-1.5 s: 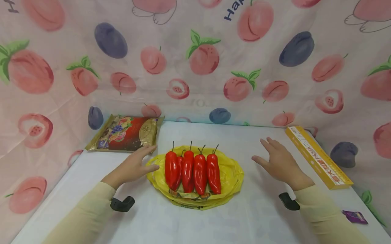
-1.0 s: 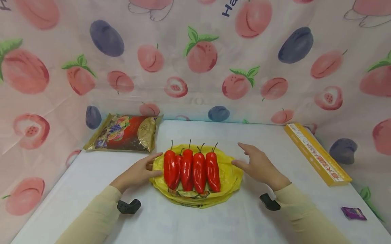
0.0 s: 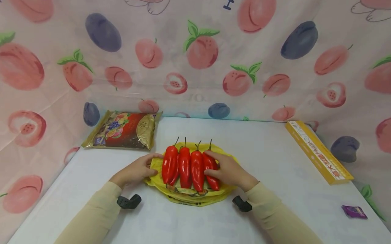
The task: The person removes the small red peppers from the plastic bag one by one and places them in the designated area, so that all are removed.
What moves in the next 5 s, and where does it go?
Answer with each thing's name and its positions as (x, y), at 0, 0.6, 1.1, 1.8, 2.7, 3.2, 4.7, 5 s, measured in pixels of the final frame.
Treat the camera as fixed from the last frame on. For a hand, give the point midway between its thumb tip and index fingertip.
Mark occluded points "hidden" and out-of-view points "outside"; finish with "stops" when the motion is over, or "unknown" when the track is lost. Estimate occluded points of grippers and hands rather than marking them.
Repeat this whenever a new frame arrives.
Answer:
red pepper: (211, 169) (219, 155) (254, 145) (279, 144) (291, 147) stops
right hand: (205, 162) (216, 148) (253, 140) (277, 139) (292, 142) (293, 142) (201, 160) (190, 167)

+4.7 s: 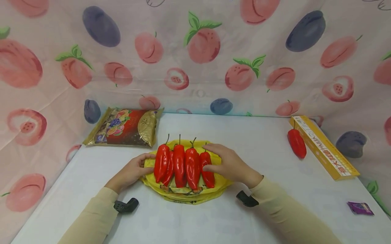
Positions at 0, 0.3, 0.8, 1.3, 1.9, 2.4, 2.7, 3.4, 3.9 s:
red pepper: (192, 168) (192, 168) (192, 168) (192, 168) (194, 166) (196, 165) (205, 156) (238, 144) (265, 142)
right hand: (203, 157) (192, 164) (187, 166) (186, 167) (188, 164) (191, 161) (199, 153) (236, 138) (263, 137)

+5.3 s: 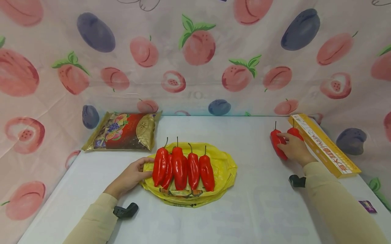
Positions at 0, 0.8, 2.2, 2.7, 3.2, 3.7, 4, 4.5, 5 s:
right hand: (279, 140) (276, 139) (241, 136) (200, 153) (181, 160) (174, 160) (172, 162) (172, 163) (179, 158)

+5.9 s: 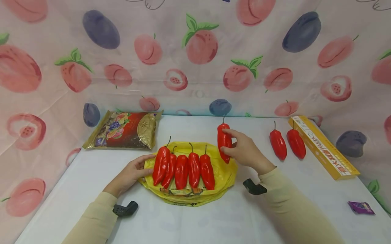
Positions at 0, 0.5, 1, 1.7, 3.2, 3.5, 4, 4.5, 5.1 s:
red pepper: (224, 142) (246, 141) (255, 143) (263, 145) stops
right hand: (223, 140) (245, 138) (254, 140) (261, 143) (263, 139) (260, 131) (230, 138) (191, 154) (167, 164)

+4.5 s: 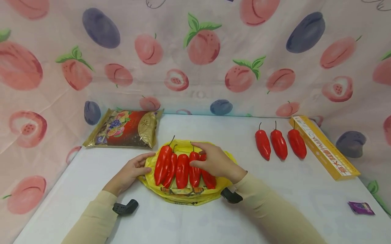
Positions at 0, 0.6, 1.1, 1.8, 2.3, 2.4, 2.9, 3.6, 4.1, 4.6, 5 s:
red pepper: (162, 164) (163, 165) (164, 165) (164, 167) (164, 166) (166, 165) (183, 155) (222, 142) (239, 141) (243, 146) (242, 146)
right hand: (192, 153) (168, 163) (165, 159) (162, 157) (161, 155) (162, 154) (180, 144) (219, 132) (237, 132) (239, 137) (239, 137)

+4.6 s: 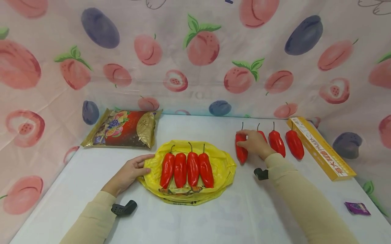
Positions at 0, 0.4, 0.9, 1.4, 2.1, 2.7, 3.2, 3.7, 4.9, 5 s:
right hand: (238, 138) (238, 138) (237, 137) (238, 133) (229, 137) (207, 158) (203, 162) (201, 161) (203, 162) (205, 158)

